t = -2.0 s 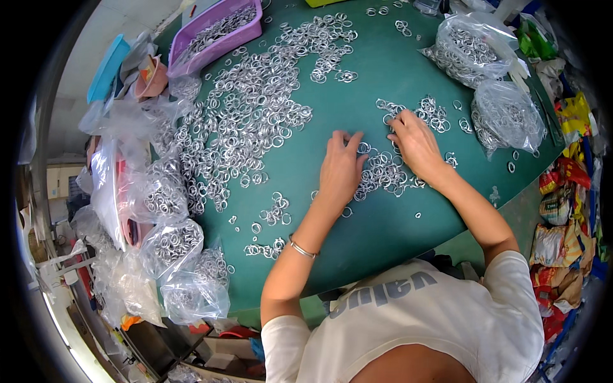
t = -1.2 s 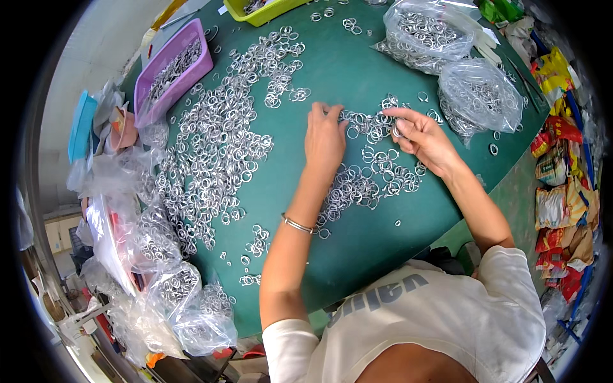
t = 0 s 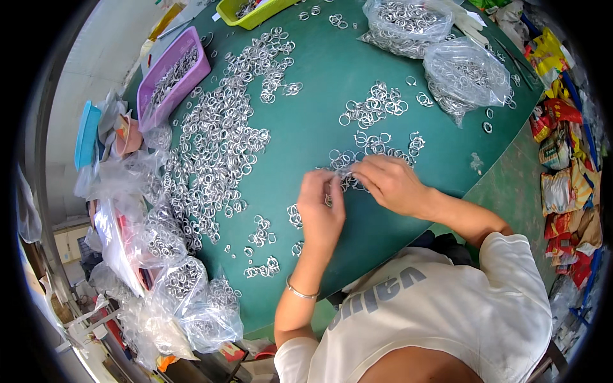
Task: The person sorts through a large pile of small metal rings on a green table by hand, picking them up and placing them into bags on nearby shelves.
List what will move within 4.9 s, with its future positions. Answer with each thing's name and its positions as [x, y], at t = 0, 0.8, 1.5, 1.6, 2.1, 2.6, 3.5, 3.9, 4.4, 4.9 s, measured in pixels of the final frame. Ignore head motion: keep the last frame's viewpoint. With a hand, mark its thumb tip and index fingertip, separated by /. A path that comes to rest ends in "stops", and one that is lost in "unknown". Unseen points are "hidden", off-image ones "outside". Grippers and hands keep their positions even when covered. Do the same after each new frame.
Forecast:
small bunch of silver rings: [342, 174] hidden hidden hidden hidden [326, 205] [328, 226] [294, 254] [205, 347] hidden
left hand: [333, 176]/[330, 176] [349, 133]/[346, 122] [342, 167]/[336, 154] [330, 163]/[324, 158] [310, 207]/[308, 200] [318, 207]/[323, 190] [321, 245]/[318, 199] [287, 262]/[283, 240] [205, 348]/[196, 349] [298, 294]/[289, 285]
right hand: [360, 173]/[357, 168] [389, 148]/[387, 144] [387, 112]/[387, 108] [394, 107]/[393, 104] [398, 120]/[399, 114] [371, 161]/[372, 159] [341, 224]/[339, 219] [347, 212]/[345, 209] [329, 229]/[328, 228] [295, 286]/[298, 291]

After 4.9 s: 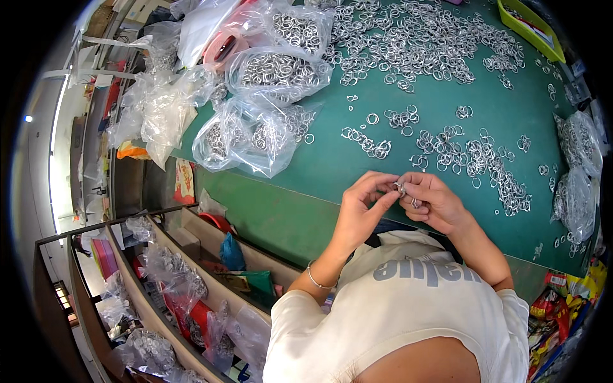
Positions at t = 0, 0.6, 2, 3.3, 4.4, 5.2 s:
silver metal ring: hidden hidden [438, 195] [362, 149] hidden hidden
left hand: [392, 193]/[394, 178] [298, 154]/[287, 141] [433, 199]/[436, 186] [358, 149]/[363, 142] [448, 181]/[448, 163] [428, 187]/[430, 176]
right hand: [408, 183]/[402, 189] [422, 173]/[410, 175] [448, 194]/[438, 194] [448, 187]/[438, 186] [509, 170]/[505, 171] [582, 174]/[581, 156]

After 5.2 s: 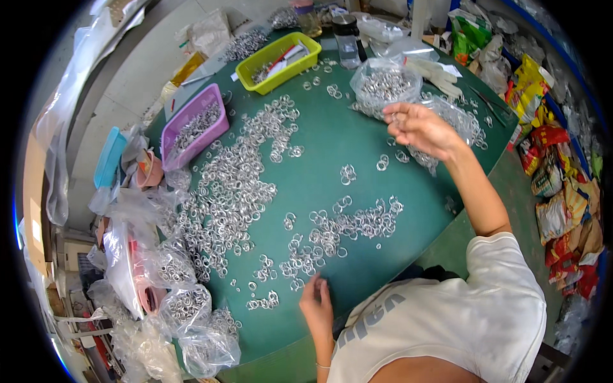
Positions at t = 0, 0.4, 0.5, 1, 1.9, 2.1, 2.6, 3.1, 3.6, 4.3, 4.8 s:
silver metal ring: [395, 117] [402, 158] [403, 159] hidden hidden hidden hidden hidden hidden hidden hidden
handful of silver rings: hidden hidden hidden hidden hidden hidden hidden hidden hidden [340, 262] [340, 249]
left hand: [323, 283]/[318, 275] [328, 283]/[324, 274] [328, 284]/[325, 275] [342, 249]/[330, 228] [279, 252]/[271, 244] [272, 259]/[261, 250] [317, 264]/[308, 250] [302, 284]/[295, 274] [320, 281]/[310, 270] [329, 256]/[335, 249] [330, 243]/[337, 228]
right hand: [397, 122]/[383, 110] [403, 166]/[390, 151] [405, 165]/[393, 151] [394, 180]/[391, 155] [386, 161]/[384, 169] [359, 196]/[356, 190] [337, 238]/[332, 230] [333, 225]/[339, 227] [333, 228]/[333, 228] [335, 261]/[332, 257] [343, 225]/[338, 218]

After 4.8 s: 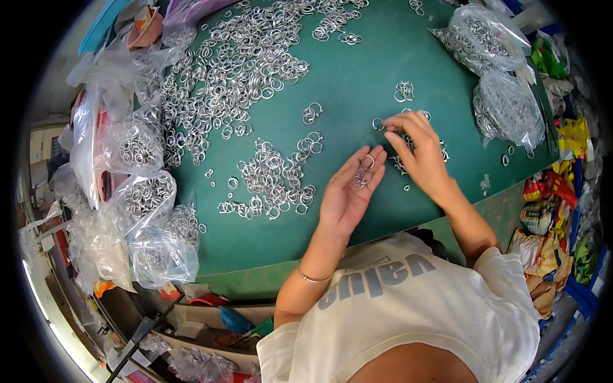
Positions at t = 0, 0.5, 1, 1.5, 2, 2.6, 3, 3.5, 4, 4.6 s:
handful of silver rings: [363, 174] [357, 190] [350, 194] [343, 198] [336, 202] [336, 207] [325, 228] [327, 225] hidden hidden
left hand: [355, 162]/[368, 148] [363, 179]/[364, 158] [377, 125]/[373, 122] [366, 134]/[377, 139] [326, 179]/[340, 173] [313, 187]/[341, 177] [320, 206]/[336, 202] [325, 200]/[338, 190] [307, 161]/[298, 155] [328, 184]/[321, 175]
right hand: [384, 148]/[381, 137] [419, 124]/[411, 116] [402, 114]/[405, 112] [405, 104]/[408, 100] [356, 186]/[353, 178] [351, 173]/[343, 172] [352, 156]/[350, 151] [347, 141]/[352, 146] [323, 133]/[326, 125] [335, 126]/[342, 112]

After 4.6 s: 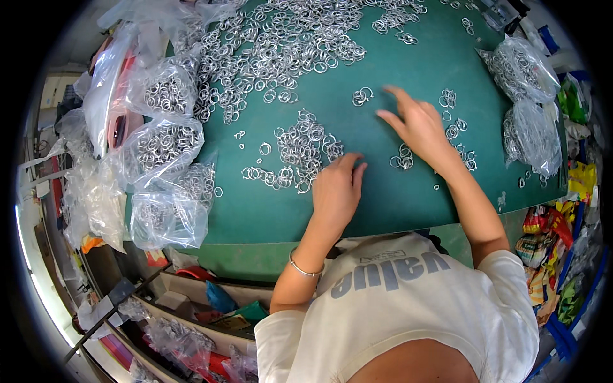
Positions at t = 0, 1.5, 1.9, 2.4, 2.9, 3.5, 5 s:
left hand: [364, 168]/[358, 158] [320, 181]/[314, 171] [327, 163]/[320, 156] [323, 161]/[320, 158] [233, 199]/[228, 198] [277, 187]/[270, 176] [194, 221]/[189, 214]
right hand: [381, 114]/[389, 103] [351, 140]/[353, 131] [341, 148]/[340, 132] [363, 130]/[362, 110] [336, 126]/[341, 121] [325, 157]/[322, 144] [338, 143]/[346, 147]

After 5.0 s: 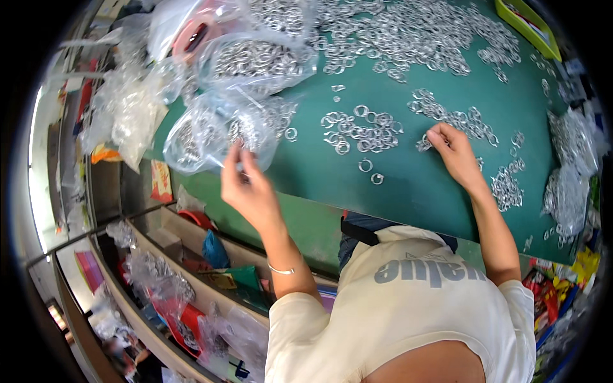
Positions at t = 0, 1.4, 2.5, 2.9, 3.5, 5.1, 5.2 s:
handful of silver rings: hidden [372, 178] [372, 181] [369, 194] hidden [395, 194] [395, 195]
left hand: [256, 153]/[252, 143] [375, 177]/[374, 175] [377, 163]/[381, 172] [370, 169]/[374, 176] [389, 146]/[389, 137] [401, 169]/[411, 178] [402, 170]/[412, 176]
right hand: [429, 135]/[432, 142] [426, 134]/[427, 120] [408, 157]/[401, 159] [404, 168]/[410, 157] [408, 149]/[413, 140] [423, 154]/[430, 141] [421, 151]/[429, 140]

